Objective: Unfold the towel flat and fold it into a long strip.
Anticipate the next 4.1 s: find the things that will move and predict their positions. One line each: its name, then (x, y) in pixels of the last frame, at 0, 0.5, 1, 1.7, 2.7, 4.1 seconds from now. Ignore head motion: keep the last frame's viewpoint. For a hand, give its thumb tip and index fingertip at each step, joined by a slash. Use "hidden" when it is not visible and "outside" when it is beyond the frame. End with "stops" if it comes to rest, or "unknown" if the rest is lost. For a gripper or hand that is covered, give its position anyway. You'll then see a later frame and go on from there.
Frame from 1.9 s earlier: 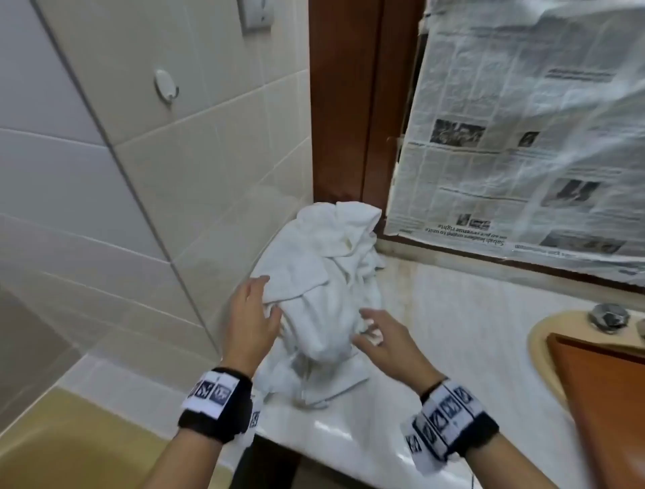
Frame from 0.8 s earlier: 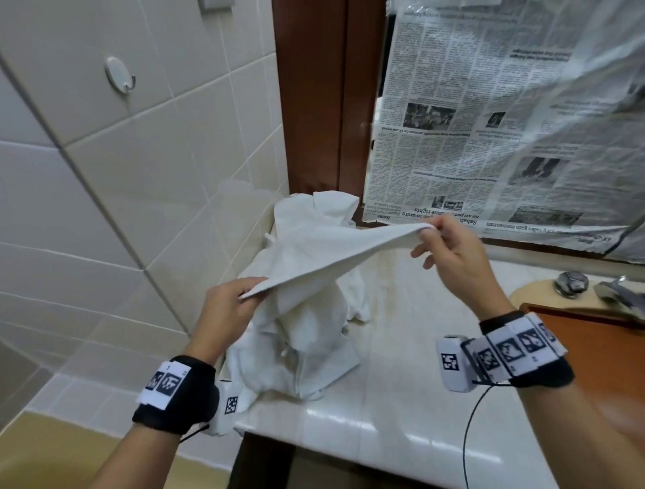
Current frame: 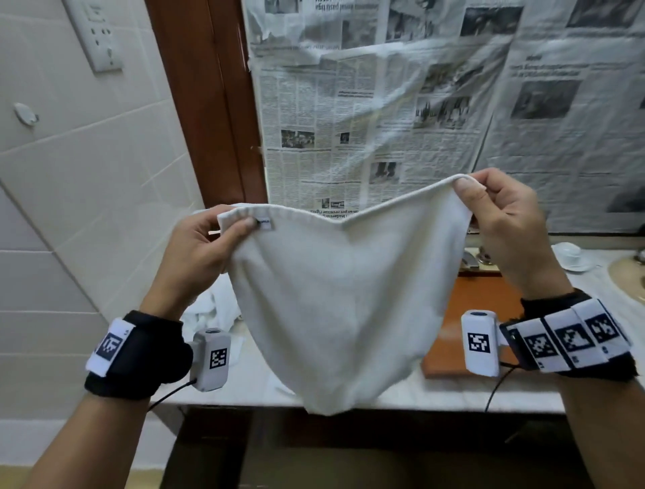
white hand towel: (343, 297) (323, 325) (284, 358) (301, 336) (319, 326) (332, 308)
left hand: (251, 220)/(258, 219) (225, 224)/(231, 229) (203, 259)/(210, 261) (225, 236)/(224, 238) (264, 255)/(266, 259) (315, 268)/(312, 259)
right hand: (462, 182)/(456, 200) (418, 212)/(419, 229) (379, 252)/(383, 264) (395, 228)/(400, 237) (374, 250)/(374, 253) (341, 270)/(346, 260)

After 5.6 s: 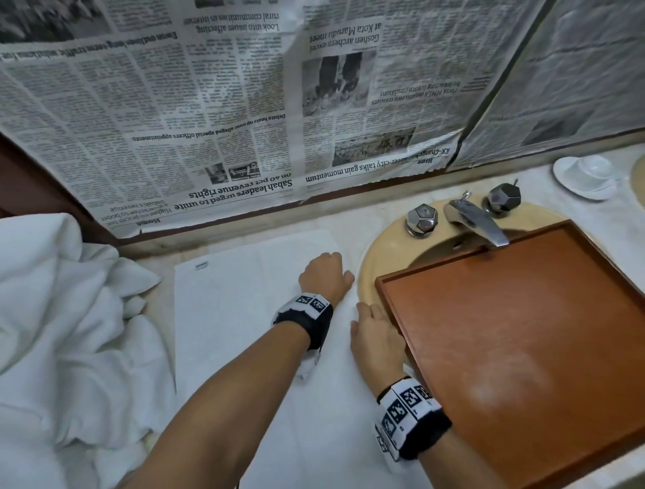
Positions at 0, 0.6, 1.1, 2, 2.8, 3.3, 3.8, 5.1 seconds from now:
white hand towel: (282, 368) (292, 385) (242, 418) (235, 397) (272, 387) (271, 413) (270, 452) (265, 475)
left hand: (347, 269)/(335, 271) (326, 272)/(326, 275) (238, 273)/(236, 273) (183, 306)/(180, 306) (227, 354)/(219, 330) (232, 376)/(228, 355) (223, 413)/(227, 388) outside
right hand: (359, 320)/(360, 306) (357, 340)/(362, 345) (260, 356)/(269, 369) (194, 394)/(197, 395) (255, 337)/(263, 294) (288, 436)/(295, 436) outside outside/(287, 486)

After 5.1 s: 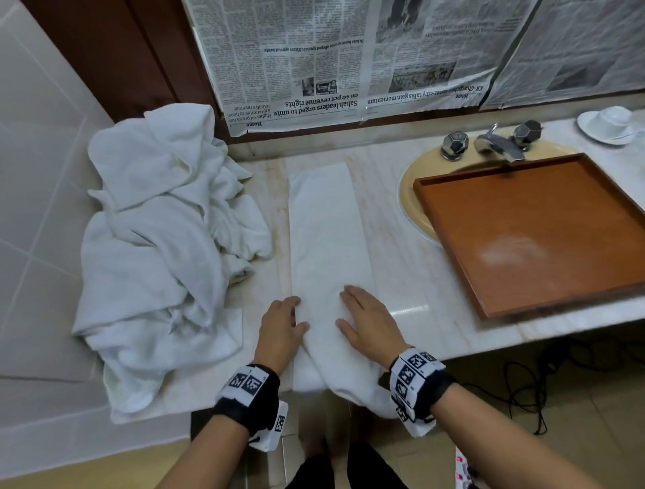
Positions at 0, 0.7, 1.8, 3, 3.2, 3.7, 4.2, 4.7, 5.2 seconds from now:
white hand towel: (331, 282) (333, 277) (336, 274) (332, 280) (330, 274) (334, 284) (339, 272) stops
left hand: (305, 324)/(299, 300) (307, 263)/(303, 252) (327, 278)/(303, 264) (307, 320)/(308, 299) (305, 316)/(305, 298) (320, 297)/(311, 273) (320, 305)/(315, 281) (327, 324)/(313, 326) (316, 330)/(319, 332)
right hand: (339, 317)/(344, 293) (342, 258)/(345, 236) (362, 340)/(368, 319) (342, 327)/(337, 310) (340, 322)/(340, 296) (350, 287)/(352, 263) (352, 308)/(352, 281) (356, 320)/(358, 298) (360, 325)/(361, 298)

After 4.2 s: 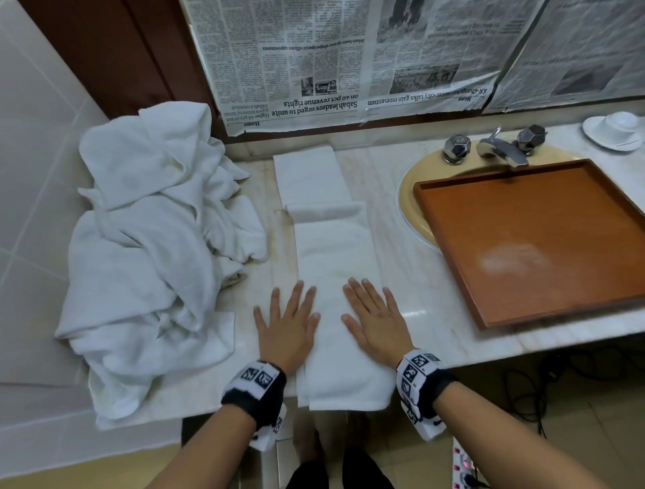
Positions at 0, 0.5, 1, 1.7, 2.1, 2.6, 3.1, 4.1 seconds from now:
white hand towel: (335, 277) (336, 274) (334, 276) (330, 278) (330, 274) (332, 271) (336, 259) (335, 271)
left hand: (314, 311)/(310, 286) (321, 330)/(306, 332) (309, 336)/(312, 338) (294, 343)/(297, 337) (324, 326)/(322, 301) (317, 300)/(306, 274) (333, 324)/(328, 297) (316, 352)/(314, 328)
right hand: (347, 315)/(348, 286) (351, 326)/(353, 304) (354, 332)/(357, 304) (345, 332)/(346, 305) (334, 327)/(334, 304) (354, 281)/(355, 255) (354, 325)/(353, 298) (383, 337)/(381, 309)

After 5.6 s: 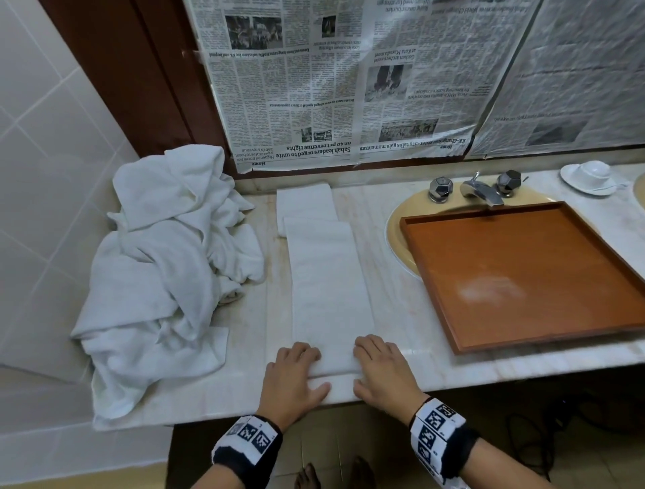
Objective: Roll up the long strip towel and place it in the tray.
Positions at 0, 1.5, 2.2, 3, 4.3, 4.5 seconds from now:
left hand: (327, 385)/(319, 365) (314, 364)/(312, 354) (312, 363)/(311, 356) (307, 354)/(304, 342) (317, 341)/(309, 339) (312, 343)/(310, 333)
right hand: (360, 394)/(357, 371) (353, 350)/(354, 347) (352, 351)/(345, 343) (348, 346)/(350, 341) (344, 355)/(347, 338) (340, 350)/(347, 340)

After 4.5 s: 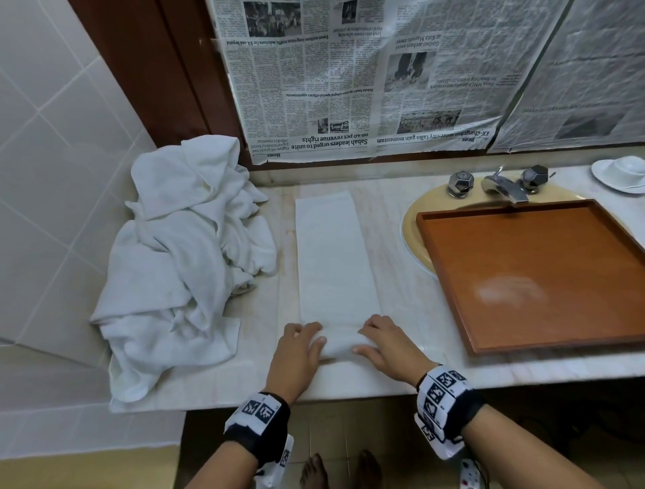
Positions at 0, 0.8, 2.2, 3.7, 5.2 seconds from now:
white hand towel: (335, 282) (336, 288) (336, 295) (333, 314) (336, 324)
left hand: (323, 337)/(322, 327) (329, 336)/(326, 329) (332, 346)/(325, 325) (339, 341)/(333, 339) (339, 357)/(328, 321)
right hand: (352, 345)/(359, 336) (357, 368)/(357, 344) (355, 347)/(356, 326) (353, 368)/(354, 333) (343, 353)/(348, 332)

